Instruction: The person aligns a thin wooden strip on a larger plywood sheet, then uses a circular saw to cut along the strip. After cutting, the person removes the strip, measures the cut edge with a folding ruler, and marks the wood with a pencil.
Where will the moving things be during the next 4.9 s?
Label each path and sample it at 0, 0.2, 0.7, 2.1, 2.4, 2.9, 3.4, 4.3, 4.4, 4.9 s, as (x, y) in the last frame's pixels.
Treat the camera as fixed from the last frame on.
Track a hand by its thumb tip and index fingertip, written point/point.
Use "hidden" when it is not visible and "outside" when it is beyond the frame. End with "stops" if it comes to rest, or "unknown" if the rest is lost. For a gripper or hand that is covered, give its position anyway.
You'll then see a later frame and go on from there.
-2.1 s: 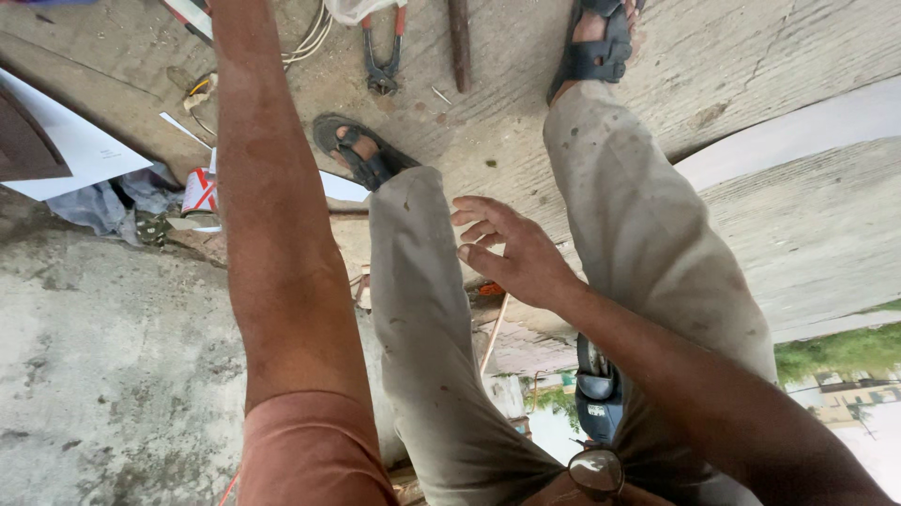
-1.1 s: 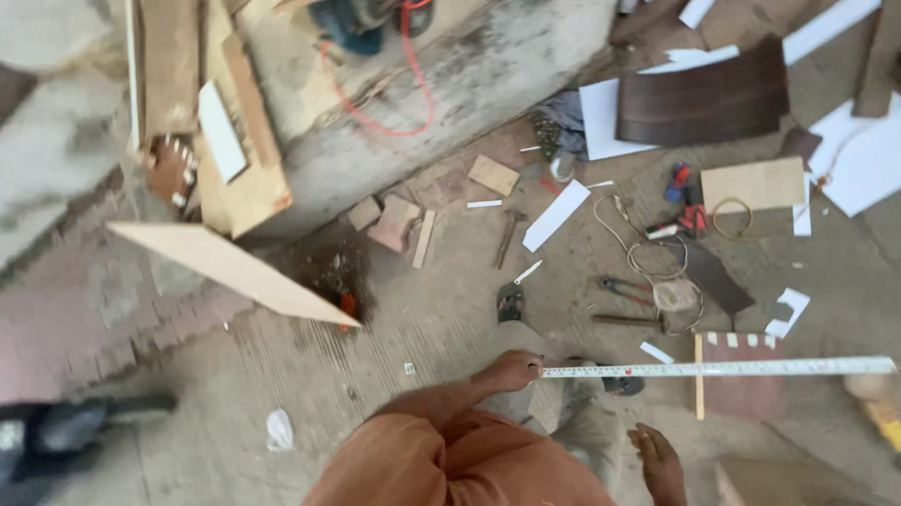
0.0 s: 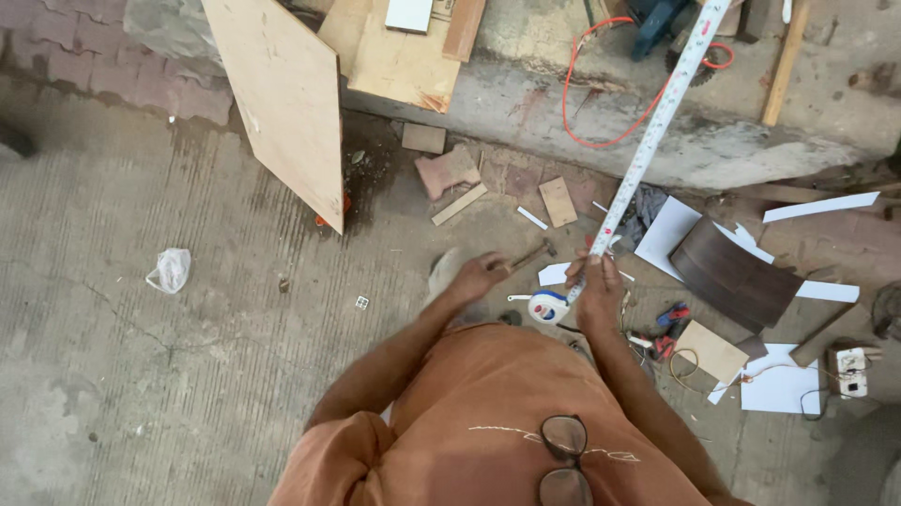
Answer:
tape measure: (641, 162) (698, 156) (675, 169) (630, 95) (564, 93) (536, 90) (465, 94) (405, 81) (411, 96) (439, 148)
thin brown wooden strip: (465, 28) (465, 28) (465, 28) (465, 28) (465, 28) (476, 13) (491, 24) (473, 9) stops
white laminated board: (410, 14) (410, 14) (410, 14) outside outside outside stops
left hand: (513, 269)/(510, 256) (466, 201)/(463, 195) (450, 50)/(449, 43) (359, 70)/(342, 24) (285, 34)/outside (491, 65)/(473, 32) (426, 48)/(438, 19) (379, 19)/(381, 16) (392, 32)/(399, 30) (440, 69)/(444, 68)
right hand: (593, 258)/(579, 255) (626, 266)/(613, 264) (604, 228)/(593, 226) (583, 160)/(574, 163) (536, 145)/(525, 148) (526, 135)/(515, 140) (528, 141)/(522, 153) (434, 130)/(432, 139) (429, 152)/(428, 160) (436, 217)/(433, 220)

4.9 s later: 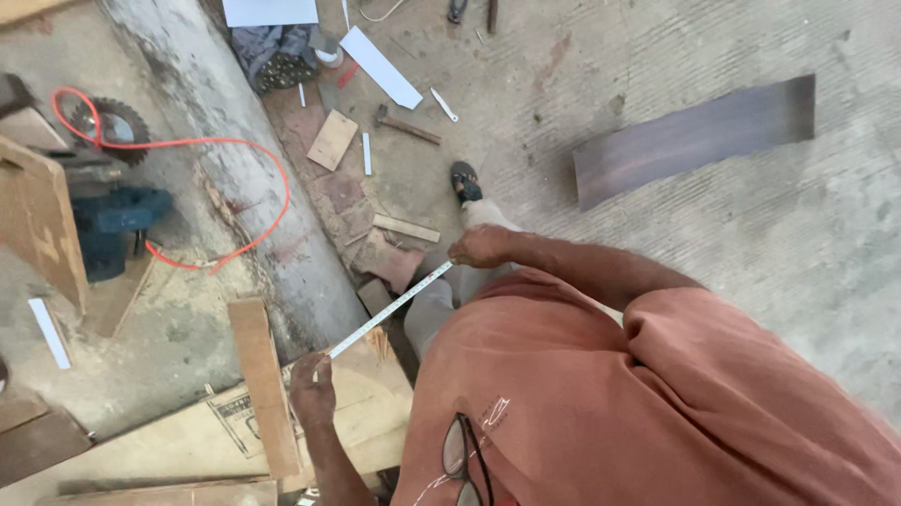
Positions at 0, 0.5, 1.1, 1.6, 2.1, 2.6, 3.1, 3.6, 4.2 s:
tape measure: (393, 306) (519, 130) (573, 39) (634, 47) (636, 58) outside (525, 10) (426, 206) (356, 291)
dark green pen: hidden hidden hidden hidden hidden outside (546, 155) (498, 310) (448, 368)
left hand: (326, 360)/(320, 357) (411, 140)/(406, 134) outside outside outside outside (556, 154)/(542, 158) (510, 305)/(505, 306) (457, 348)/(451, 352)
right hand: (457, 263)/(458, 261) (613, 121)/(613, 124) (645, 42)/(646, 61) (718, 17)/(720, 32) (732, 14)/(735, 29) outside outside (441, 130)/(450, 120) (350, 230)/(359, 216)

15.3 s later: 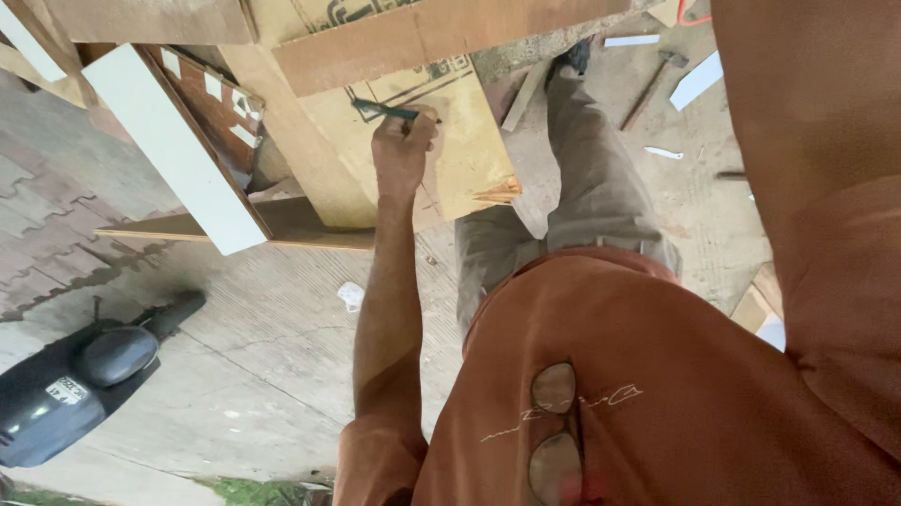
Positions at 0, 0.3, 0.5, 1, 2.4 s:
thin brown wooden strip: (450, 31) (441, 23) (456, 20) (457, 13) outside
dark green pen: (390, 111) (373, 116) (334, 149) (337, 149) (593, 124)
left hand: (425, 114)/(426, 118) (402, 137)/(400, 146) (369, 163)/(346, 159) (371, 167)/(351, 162) outside

